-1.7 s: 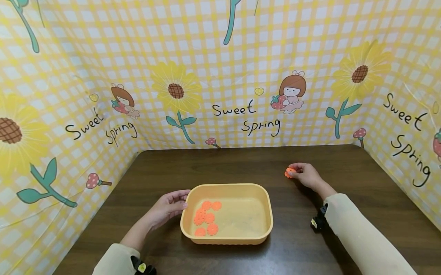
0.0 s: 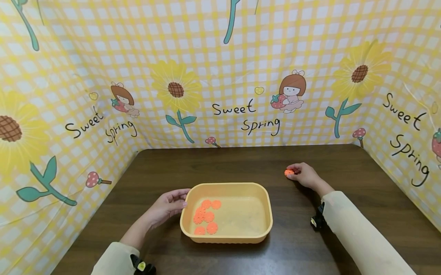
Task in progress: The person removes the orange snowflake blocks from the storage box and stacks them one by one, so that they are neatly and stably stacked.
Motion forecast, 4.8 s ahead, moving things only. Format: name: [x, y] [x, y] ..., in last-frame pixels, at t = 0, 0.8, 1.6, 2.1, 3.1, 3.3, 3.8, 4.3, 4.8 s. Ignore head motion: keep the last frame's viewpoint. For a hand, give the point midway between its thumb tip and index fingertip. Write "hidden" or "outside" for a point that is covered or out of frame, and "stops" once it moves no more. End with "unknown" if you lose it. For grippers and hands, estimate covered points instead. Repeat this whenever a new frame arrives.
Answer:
right hand: [278, 172] [280, 166] [258, 167] [239, 175] [205, 209] [202, 215] [201, 224] [203, 226] [204, 228]

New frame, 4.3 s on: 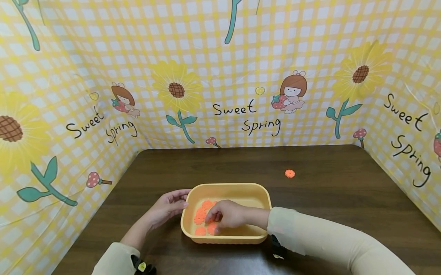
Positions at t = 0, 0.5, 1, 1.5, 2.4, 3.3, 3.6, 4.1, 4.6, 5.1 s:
orange snowflake block: [212, 228] [212, 228] [212, 230] [213, 229] [215, 226] [219, 215] [222, 209] [228, 196] [240, 183] [256, 169]
right hand: [204, 227] [205, 228] [206, 229] [207, 229] [207, 227] [210, 212] [214, 207] [220, 195] [233, 183] [249, 170]

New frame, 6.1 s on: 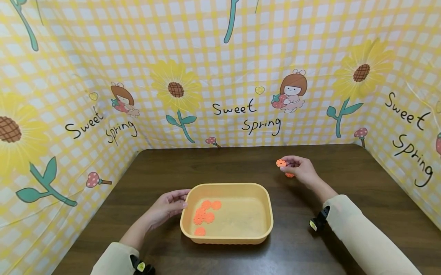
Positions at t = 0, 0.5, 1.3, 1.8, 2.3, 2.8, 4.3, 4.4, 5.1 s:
orange snowflake block: [281, 163] [289, 165] [290, 170] stops
right hand: [273, 163] [280, 164] [282, 169] [282, 171] [282, 171] [282, 172] [269, 162] [266, 162] [242, 167]

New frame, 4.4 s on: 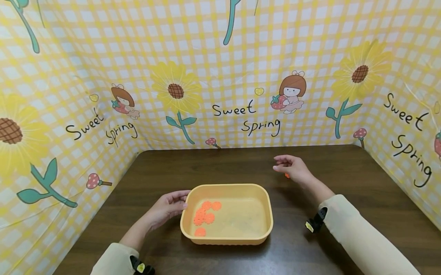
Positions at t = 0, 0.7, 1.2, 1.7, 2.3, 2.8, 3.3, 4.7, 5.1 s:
right hand: [266, 163] [242, 168] [222, 184] [207, 199] [200, 209] [201, 215] [202, 218] [204, 223] [203, 223]

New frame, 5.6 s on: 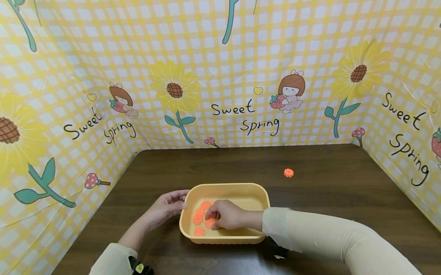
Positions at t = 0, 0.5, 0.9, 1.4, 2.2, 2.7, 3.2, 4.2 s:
orange snowflake block: [210, 223] [211, 224] [211, 218] [214, 209] [228, 192] [243, 180] [265, 168] [289, 166]
right hand: [203, 223] [203, 223] [203, 217] [206, 209] [218, 191] [234, 179] [255, 168] [279, 165]

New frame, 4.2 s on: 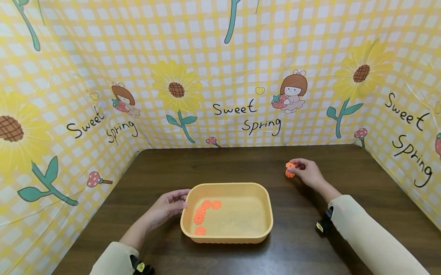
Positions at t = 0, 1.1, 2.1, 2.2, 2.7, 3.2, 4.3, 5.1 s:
right hand: [280, 165] [281, 169] [280, 171] [280, 171] [281, 170] [280, 163] [237, 171] [205, 200]

